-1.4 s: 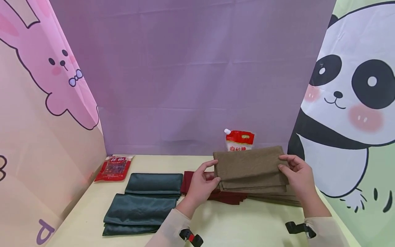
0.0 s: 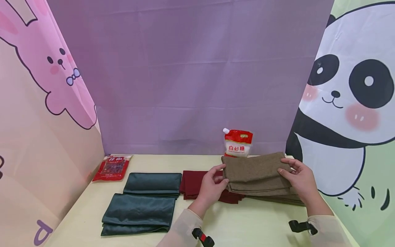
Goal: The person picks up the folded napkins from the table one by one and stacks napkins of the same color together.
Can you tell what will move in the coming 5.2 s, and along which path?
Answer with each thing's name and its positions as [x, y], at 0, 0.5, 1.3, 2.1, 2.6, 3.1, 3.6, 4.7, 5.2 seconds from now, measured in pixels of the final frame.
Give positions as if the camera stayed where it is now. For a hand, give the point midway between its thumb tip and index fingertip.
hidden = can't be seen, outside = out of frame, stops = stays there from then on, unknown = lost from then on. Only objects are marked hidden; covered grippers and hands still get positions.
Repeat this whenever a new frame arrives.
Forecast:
folded brown napkin: [257, 174] [260, 177] [264, 179] [270, 182] [274, 184] [276, 185] stops
left hand: [234, 170] [239, 174] [244, 178] [253, 187] [259, 196] [260, 197] [260, 198] [260, 196] [253, 193]
right hand: [284, 163] [284, 165] [287, 166] [292, 169] [296, 171] [302, 176] [306, 180] [306, 182] [306, 178]

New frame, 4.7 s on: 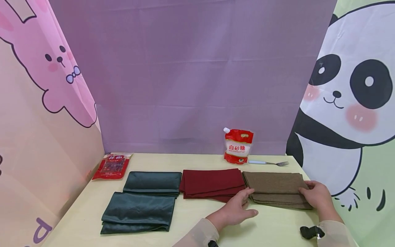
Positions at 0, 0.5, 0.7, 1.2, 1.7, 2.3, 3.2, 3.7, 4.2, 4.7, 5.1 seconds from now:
left hand: [260, 196] [254, 193] [249, 191] [229, 182] [210, 180] [180, 177] [135, 175] [131, 179] [128, 182] [130, 187] [131, 190]
right hand: [307, 183] [306, 179] [303, 175] [285, 171] [265, 167] [239, 166] [209, 172] [200, 175] [193, 181] [188, 188] [187, 191]

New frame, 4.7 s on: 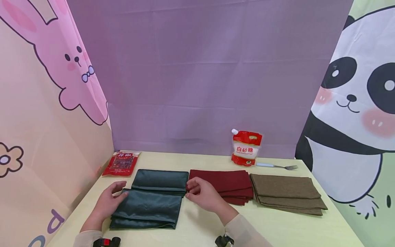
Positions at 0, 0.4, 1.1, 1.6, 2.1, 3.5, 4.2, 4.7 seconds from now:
folded dark teal satin napkin: [146, 209] [146, 209] [152, 212] [155, 214] [155, 216] [156, 218] [156, 212] [157, 210]
left hand: [138, 184] [139, 187] [143, 191] [145, 194] [147, 197] [146, 198] [145, 193] [146, 190]
right hand: [194, 187] [193, 191] [193, 197] [193, 201] [193, 203] [195, 208] [194, 200] [193, 197]

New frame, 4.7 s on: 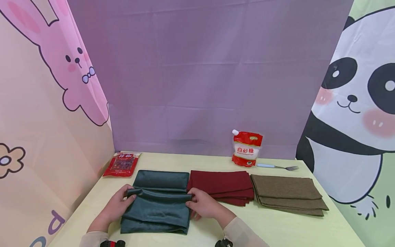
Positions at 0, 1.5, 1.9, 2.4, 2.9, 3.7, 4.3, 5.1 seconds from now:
folded dark teal satin napkin: [157, 211] [159, 202] [159, 199] [160, 192] [161, 186] [162, 180] stops
left hand: [146, 191] [149, 184] [150, 184] [148, 180] [148, 175] [149, 170] stops
right hand: [194, 198] [194, 193] [194, 192] [195, 185] [195, 181] [194, 176] [194, 175] [192, 173]

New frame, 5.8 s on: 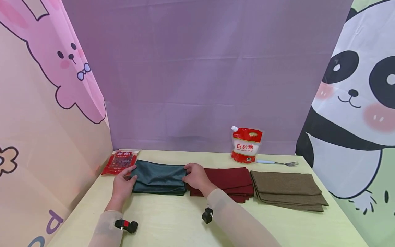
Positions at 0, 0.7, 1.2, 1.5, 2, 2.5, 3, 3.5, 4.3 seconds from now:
right hand: [191, 171] [191, 172] [191, 173] [191, 174] [191, 174] [192, 174] [191, 175] [193, 174] [213, 177]

